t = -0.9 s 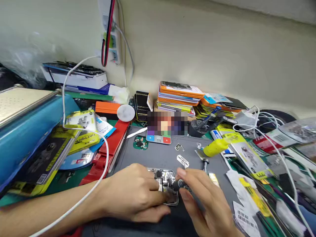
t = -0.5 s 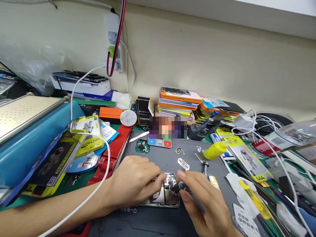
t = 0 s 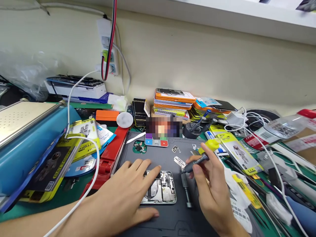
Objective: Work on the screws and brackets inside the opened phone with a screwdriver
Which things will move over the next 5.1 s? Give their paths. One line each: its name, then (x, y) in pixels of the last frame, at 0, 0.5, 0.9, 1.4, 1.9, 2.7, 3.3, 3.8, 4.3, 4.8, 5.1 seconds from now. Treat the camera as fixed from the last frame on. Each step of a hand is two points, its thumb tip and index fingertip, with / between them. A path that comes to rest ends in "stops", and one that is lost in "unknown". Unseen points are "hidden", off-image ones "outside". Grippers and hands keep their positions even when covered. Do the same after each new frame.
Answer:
opened smartphone chassis: (156, 188) (153, 179) (154, 193) (158, 185) (159, 176) stops
grey precision screwdriver: (196, 163) (195, 162) (194, 161) (190, 160) (191, 159) (192, 159) (186, 166) stops
grey precision screwdriver: (186, 188) (186, 188) (186, 188) (186, 188) (186, 188) (186, 188) (186, 188) (186, 188) (190, 191) (201, 174) (187, 162)
left hand: (155, 210)/(161, 169) (147, 190)/(160, 161) outside/(169, 190) (149, 216)/(167, 186) (155, 199)/(169, 182) (155, 174)/(156, 176) (154, 172)/(155, 174) (155, 173)/(155, 174) (155, 172)/(154, 174) stops
right hand: (197, 167)/(202, 146) (194, 158)/(196, 141) (191, 158)/(189, 147) (188, 159)/(186, 145) (190, 159)/(190, 142) (190, 158)/(190, 143) (184, 162)/(181, 156) (201, 191)/(178, 186) (202, 198)/(189, 198) (203, 174)/(197, 164) (185, 160)/(181, 148)

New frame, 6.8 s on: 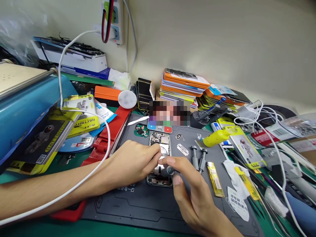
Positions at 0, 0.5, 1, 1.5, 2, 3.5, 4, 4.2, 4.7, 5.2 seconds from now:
grey precision screwdriver: (171, 170) (178, 165) (195, 162) (186, 167) (182, 169) (191, 168) (187, 167) (188, 168) (186, 169) (183, 172)
left hand: (156, 155)/(153, 159) (162, 158)/(162, 161) (161, 167)/(164, 170) (163, 159)/(164, 163) (159, 163)/(161, 168) (164, 173)/(164, 175) (162, 177)/(157, 181) (161, 177)/(161, 181) (163, 179)/(164, 181) (163, 179)/(163, 181)
right hand: (174, 177)/(169, 158) (171, 172)/(180, 152) (187, 168)/(206, 148) (180, 175)/(188, 153) (178, 178)/(183, 156) (189, 173)/(199, 153) (185, 173)/(193, 153) (186, 174)/(192, 153) (183, 172)/(183, 158) (189, 181)/(184, 161)

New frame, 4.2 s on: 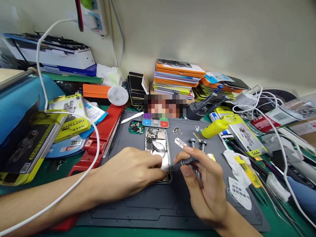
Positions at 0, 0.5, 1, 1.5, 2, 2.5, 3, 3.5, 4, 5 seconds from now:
grey precision screwdriver: (185, 162) (183, 164) (180, 167) (182, 163) (189, 163) (194, 163) (198, 162) (198, 163) (204, 161) (205, 160)
left hand: (158, 174)/(159, 177) (160, 175)/(163, 177) (161, 176)/(161, 178) (161, 173)/(167, 173) (162, 173)/(165, 172) (166, 176)/(166, 175) (168, 177)/(165, 178) (161, 176)/(160, 179) (162, 174)/(161, 175) (168, 174)/(159, 175)
right hand: (184, 169)/(187, 147) (180, 167)/(178, 152) (187, 176)/(179, 156) (181, 168)/(185, 145) (187, 172)/(195, 148) (190, 170)/(201, 148) (193, 170)/(210, 148) (192, 169)/(209, 149) (196, 167)/(220, 146) (196, 166)/(220, 145)

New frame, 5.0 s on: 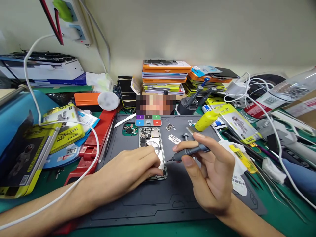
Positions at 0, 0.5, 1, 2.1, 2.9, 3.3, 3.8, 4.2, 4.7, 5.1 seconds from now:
grey precision screwdriver: (190, 151) (191, 152) (189, 151) (194, 153) (196, 148) (195, 148) (190, 145) (184, 143) (180, 143) (181, 143)
left hand: (160, 169)/(153, 172) (161, 172)/(164, 173) (157, 166)/(158, 171) (160, 150)/(157, 163) (160, 154)/(159, 163) (161, 155)/(160, 163) (161, 159)/(159, 163) (162, 160)/(159, 164) (161, 153)/(157, 162) (151, 138)/(144, 158)
right hand: (185, 159)/(198, 135) (185, 159)/(201, 135) (185, 158)/(199, 134) (185, 156)/(197, 141) (195, 151)/(209, 129) (195, 151)/(209, 131) (194, 144)/(199, 127) (188, 140)/(190, 124) (184, 138)/(184, 122) (186, 136)/(183, 123)

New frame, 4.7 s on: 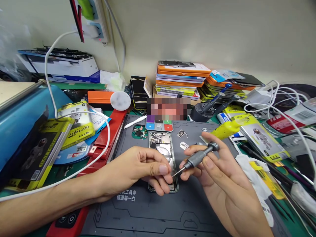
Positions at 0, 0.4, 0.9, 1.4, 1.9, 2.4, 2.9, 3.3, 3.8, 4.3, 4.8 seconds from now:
grey precision screwdriver: (198, 157) (200, 157) (196, 157) (193, 157) (192, 157) (203, 152) (201, 173) (195, 175) (186, 177) (187, 173) (187, 179)
left hand: (177, 167)/(171, 176) (165, 147)/(157, 169) (178, 176)/(175, 178) (177, 176)/(176, 179) (178, 177)/(174, 181) (165, 180)/(180, 183) (169, 206)/(177, 194) (167, 202)/(175, 194) (161, 203)/(176, 194) (161, 199)/(175, 195) (162, 196)/(176, 192)
right hand: (205, 152)/(204, 133) (208, 151)/(203, 135) (202, 149)/(199, 135) (200, 150)/(195, 136) (198, 151)/(194, 136) (210, 145)/(207, 128) (195, 178)/(204, 156) (192, 181)/(198, 159) (189, 183)/(186, 160) (199, 182)/(191, 158) (198, 184)/(188, 164)

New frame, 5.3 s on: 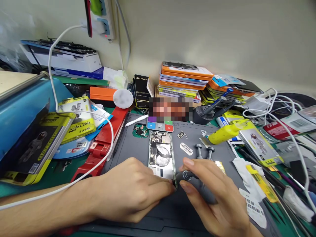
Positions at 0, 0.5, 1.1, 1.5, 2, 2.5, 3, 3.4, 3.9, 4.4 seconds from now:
grey precision screwdriver: (186, 175) (189, 174) (207, 160) (206, 159) (206, 160) (203, 157) (204, 158) (205, 159) (212, 165) (205, 159)
left hand: (161, 192)/(172, 193) (170, 165)/(168, 161) (174, 160)/(173, 167) (173, 162)/(173, 166) (174, 166)/(172, 166) stops
right hand: (190, 179)/(189, 160) (185, 178)/(189, 161) (209, 160)/(217, 139) (207, 160)/(216, 142) (205, 161)/(215, 144) (204, 156)/(211, 141) (205, 159)/(213, 141) (206, 161)/(215, 144) (212, 167)/(227, 152) (208, 159)/(217, 144)

